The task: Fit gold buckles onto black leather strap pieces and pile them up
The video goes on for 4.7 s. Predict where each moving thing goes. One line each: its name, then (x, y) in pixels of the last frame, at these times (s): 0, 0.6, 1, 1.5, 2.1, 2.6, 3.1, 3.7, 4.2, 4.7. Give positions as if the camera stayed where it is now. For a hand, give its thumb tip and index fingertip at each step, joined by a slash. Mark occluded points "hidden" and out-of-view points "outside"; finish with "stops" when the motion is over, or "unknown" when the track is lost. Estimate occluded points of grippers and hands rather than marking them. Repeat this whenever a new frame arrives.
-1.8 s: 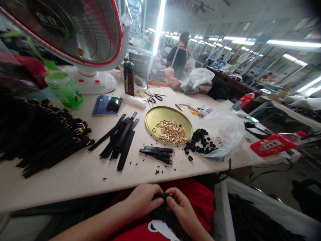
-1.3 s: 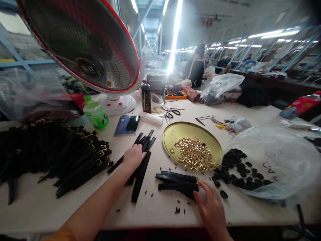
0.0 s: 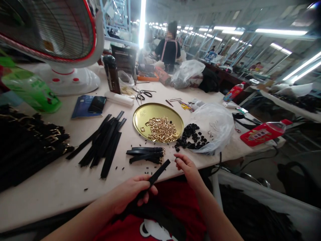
black leather strap: (148, 184) (152, 171) (152, 166) (154, 179) (155, 168) (154, 162) (141, 155) (140, 155) (143, 158) (145, 158)
small black keeper loop: (176, 160) (171, 162) (164, 165) (159, 176) (160, 167) (155, 162) hidden hidden hidden hidden
gold buckle: hidden hidden hidden hidden hidden hidden (163, 137) (163, 141) (154, 159) (156, 159)
left hand: (153, 185)/(156, 189) (153, 171)/(158, 173) (157, 164)/(156, 173) (155, 178)/(154, 186) (157, 169)/(156, 177) (155, 167)/(156, 158) (145, 153)/(146, 160) (150, 151)/(150, 152) (152, 158)/(150, 162) (156, 157)/(152, 162)
right hand: (178, 159)/(175, 156) (174, 159)/(175, 163) (166, 164)/(166, 163) (162, 178)/(161, 175) (163, 165)/(161, 164) (158, 161)/(156, 159) (165, 139)/(163, 136) (163, 137)/(164, 140) (153, 158)/(155, 159) (155, 162)/(156, 165)

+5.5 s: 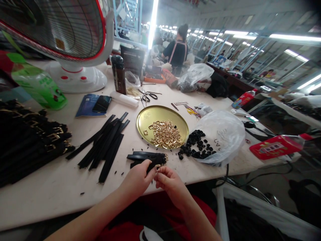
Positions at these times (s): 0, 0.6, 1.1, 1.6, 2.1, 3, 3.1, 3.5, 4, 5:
black leather strap: (149, 169) (150, 175) (155, 177) (157, 176) (156, 178) (155, 178) (154, 178) (155, 174) (159, 168) (155, 168)
gold buckle: (157, 169) (159, 179) (164, 170) (161, 173) (158, 177) (155, 178) (156, 177) (159, 172) hidden hidden
small black keeper loop: hidden hidden hidden hidden hidden hidden hidden (188, 153) (177, 159) (164, 164)
left hand: (156, 168)/(152, 174) (157, 176)/(154, 182) (159, 179)/(159, 186) (162, 177)/(158, 183) (161, 179)/(156, 185) (161, 180)/(151, 185) (161, 179)/(155, 181) (162, 173)/(160, 179) (164, 165)/(162, 172) (160, 167)/(158, 173)
right hand: (157, 174)/(158, 175) (157, 183)/(158, 176) (166, 171)/(167, 169) (164, 173)/(166, 176) (165, 173)/(163, 179) (161, 182)/(160, 182) (162, 183)/(158, 184) (191, 155)/(187, 154) (179, 160)/(179, 162) (168, 165)/(168, 159)

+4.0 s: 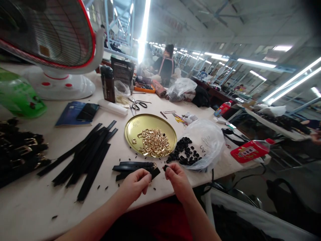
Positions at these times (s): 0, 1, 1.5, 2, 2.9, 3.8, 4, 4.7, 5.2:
black leather strap: (146, 178) (143, 179) (145, 179) (144, 185) (143, 189) (143, 223) (139, 240) (132, 239) (131, 233)
gold buckle: hidden hidden hidden (149, 184) (147, 188) (147, 229) outside hidden hidden
small black keeper loop: (166, 168) (152, 174) (152, 175) (155, 181) (152, 186) hidden hidden hidden hidden
left hand: (152, 175)/(149, 182) (148, 177)/(145, 184) (149, 179)/(147, 185) (148, 184)/(148, 191) (145, 192)/(150, 185) (140, 220)/(139, 219) (137, 231)/(140, 231) (132, 237)/(134, 237) (131, 227)/(134, 231)
right hand: (167, 168)/(167, 171) (156, 174)/(157, 168) (154, 178)/(155, 176) (156, 184)/(158, 183) (154, 184)/(153, 186) (153, 221)/(147, 217) (148, 239)/(144, 234) (137, 240)/(140, 236) (135, 229)/(139, 231)

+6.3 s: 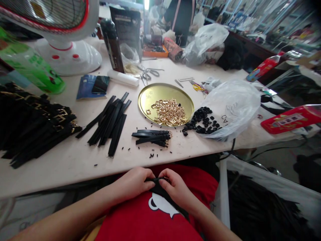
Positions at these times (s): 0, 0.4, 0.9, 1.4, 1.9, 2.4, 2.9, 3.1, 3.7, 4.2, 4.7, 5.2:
black leather strap: (154, 181) (154, 181) (155, 172) (149, 133) (149, 139) (149, 136) stops
gold buckle: hidden (166, 180) (165, 172) (157, 131) (160, 132) hidden hidden hidden (163, 132) (163, 132) (163, 132) hidden
black leather strap: hidden hidden hidden hidden (112, 120) (143, 143) (154, 145) (154, 142) (156, 148) (159, 146) (144, 130) (148, 134)
small black keeper loop: hidden hidden hidden hidden hidden hidden (191, 126) (183, 126) (163, 146) hidden hidden hidden
gold buckle: hidden hidden hidden hidden hidden hidden hidden hidden hidden hidden (167, 119) (159, 131)
left hand: (154, 185)/(154, 186) (153, 184)/(149, 187) (153, 175)/(153, 180) (151, 129)/(148, 131) (125, 108)/(122, 108) (161, 134)/(156, 136) (162, 142)/(166, 137) (162, 138)/(165, 136) (161, 147)/(160, 154) (160, 145)/(163, 139) (151, 126)/(148, 136) (161, 130)/(159, 134)
right hand: (161, 182)/(160, 181) (162, 183)/(161, 182) (160, 175)/(162, 175) (159, 131)/(157, 130) (163, 131)/(161, 128) (203, 124)/(201, 122) (193, 126)/(196, 127) (183, 126)/(185, 128) (165, 148)/(164, 144) (160, 148)/(160, 146) (168, 117)/(168, 119) (159, 130)/(160, 133)

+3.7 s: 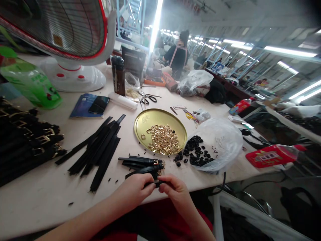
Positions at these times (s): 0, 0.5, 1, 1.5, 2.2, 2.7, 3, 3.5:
black leather strap: (149, 185) (154, 183) (138, 163) (143, 169) (152, 183) (150, 172) stops
gold buckle: hidden hidden (163, 147) (155, 166) (164, 183) (159, 168) stops
left hand: (155, 185)/(153, 193) (155, 184)/(158, 174) (147, 159)/(142, 169) (157, 167)/(154, 169) (168, 188)/(163, 192) (159, 173)/(157, 177) (159, 170)/(158, 174) (157, 170)/(156, 174)
right hand: (159, 186)/(158, 180) (154, 186)/(154, 183) (163, 145)/(163, 147) (155, 166)/(155, 167) (167, 179)/(165, 181) (162, 172)/(159, 169) stops

